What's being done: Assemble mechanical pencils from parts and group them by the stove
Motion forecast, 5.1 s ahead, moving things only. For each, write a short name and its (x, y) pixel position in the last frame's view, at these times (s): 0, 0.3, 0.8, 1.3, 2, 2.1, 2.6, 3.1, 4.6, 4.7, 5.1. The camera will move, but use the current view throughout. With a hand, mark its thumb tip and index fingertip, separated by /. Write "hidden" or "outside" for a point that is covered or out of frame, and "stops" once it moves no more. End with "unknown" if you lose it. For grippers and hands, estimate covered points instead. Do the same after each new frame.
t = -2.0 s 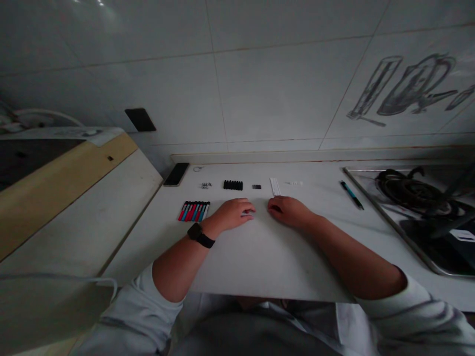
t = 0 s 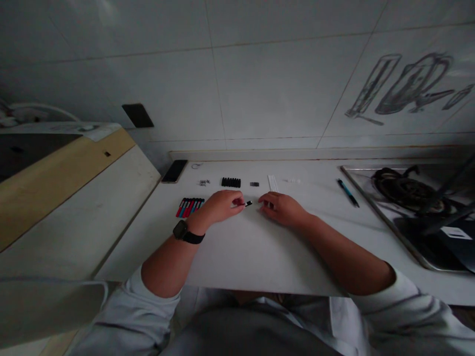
white pencil barrel with black end: (244, 205) (252, 205) (249, 187) (250, 197) (249, 195) (251, 197) (250, 196) (253, 204) (253, 199) (254, 203) (261, 201)
left hand: (242, 207)/(241, 206) (253, 207)/(253, 203) (252, 187)/(249, 185) (254, 197)/(250, 195) (253, 194)/(249, 194) (254, 194)/(249, 194) (255, 195)/(250, 194) (256, 205)/(254, 204) (256, 202)/(255, 202) (257, 205)/(255, 207) (260, 206)/(260, 211)
right hand: (263, 209)/(260, 204) (260, 209)/(257, 207) (260, 203)/(259, 205) (263, 203)/(260, 204) (261, 207)/(257, 208) (260, 207)/(257, 208) (263, 202)/(260, 204) (297, 181)/(294, 173) (283, 190)/(281, 188) (282, 191)/(279, 190) (268, 195)/(267, 194)

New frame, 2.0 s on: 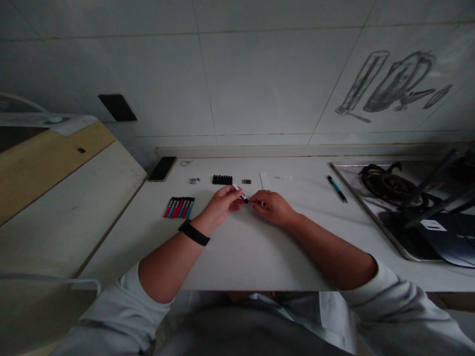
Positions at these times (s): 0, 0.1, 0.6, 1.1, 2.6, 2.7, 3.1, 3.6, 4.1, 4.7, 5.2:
white pencil barrel with black end: (240, 194) (242, 195) (241, 194) (245, 202) (245, 197) (246, 201) (252, 199) (253, 201) (258, 195) stops
left hand: (244, 192)/(240, 192) (245, 192)/(241, 192) (246, 193)/(241, 193) (247, 204)/(246, 202) (248, 200)/(247, 200) (249, 203)/(247, 205) (252, 205)/(252, 209) (253, 205)/(255, 208) (245, 193)/(248, 198) (247, 195)/(249, 198) (252, 204)/(251, 206)
right hand: (253, 205)/(249, 206) (252, 205)/(249, 206) (255, 200)/(252, 202) (288, 178)/(286, 170) (275, 187)/(273, 185) (273, 189)/(271, 187) (260, 192)/(258, 192) (258, 193)/(256, 194) (261, 188)/(260, 189) stops

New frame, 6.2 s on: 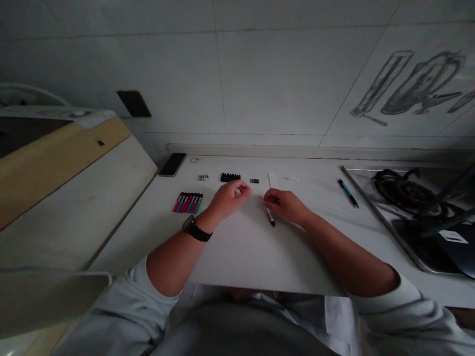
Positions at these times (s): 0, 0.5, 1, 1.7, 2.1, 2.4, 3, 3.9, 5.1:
black pencil grip: (240, 177) (240, 177) (240, 177) (240, 177) (242, 181) (242, 179) (265, 186) (259, 188) (257, 191)
small silver pencil tip: hidden hidden hidden hidden hidden (222, 185) (248, 187) (250, 189) (250, 192)
left hand: (249, 190)/(248, 191) (201, 180)/(204, 176) (207, 181)/(209, 181) (226, 188)/(227, 188) (225, 187)/(226, 187) (226, 185)/(227, 185) (248, 190)/(246, 187) (249, 189)/(246, 194) (250, 192)/(248, 195)
right hand: (265, 203)/(266, 203) (267, 205)/(269, 207) (268, 202)/(269, 203) (247, 185)/(242, 180) (247, 182)/(242, 181) (245, 180)/(243, 179) (264, 187)/(263, 188) (262, 191)/(261, 188) (259, 195)/(258, 192)

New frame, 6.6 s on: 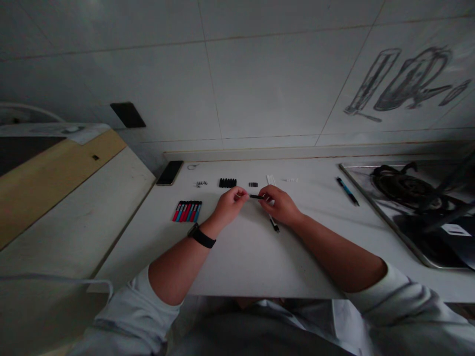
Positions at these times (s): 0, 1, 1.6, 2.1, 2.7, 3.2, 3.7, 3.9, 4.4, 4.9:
right hand: (261, 201)/(260, 197) (265, 186)/(261, 182) (265, 188)/(259, 185) (263, 190)/(261, 190) (266, 189)/(264, 190) (259, 195)/(260, 195) (256, 200)/(255, 197) (262, 192)/(260, 190) (282, 191)/(276, 189) (282, 197)/(278, 197)

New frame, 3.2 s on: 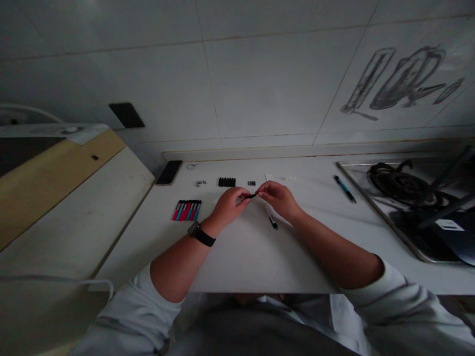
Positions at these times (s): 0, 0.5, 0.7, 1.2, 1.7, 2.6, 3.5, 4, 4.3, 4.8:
thin white lead tube: hidden hidden hidden (275, 183) (274, 191) (261, 194) (261, 200) (265, 203) (262, 193) (257, 189)
right hand: (258, 193)/(259, 193) (255, 198)/(254, 195) (261, 191)/(258, 189) (281, 189)/(275, 188) (280, 195)/(276, 196) (269, 195)/(266, 196) (260, 198)/(254, 195) (266, 188)/(255, 185) (278, 176)/(273, 177) (267, 212)/(272, 211)

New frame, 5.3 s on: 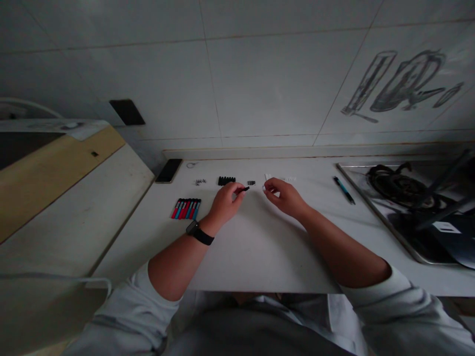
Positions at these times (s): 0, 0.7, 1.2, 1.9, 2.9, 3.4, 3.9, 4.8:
white pencil barrel with black end: (268, 190) (273, 186) (268, 194) (264, 197) stops
left hand: (242, 193)/(244, 190) (242, 193)/(244, 191) (246, 197)/(248, 194) (248, 197)/(249, 198) stops
right hand: (265, 192)/(265, 191) (270, 188)/(267, 187) (265, 195)/(261, 193) (264, 196)/(259, 196) stops

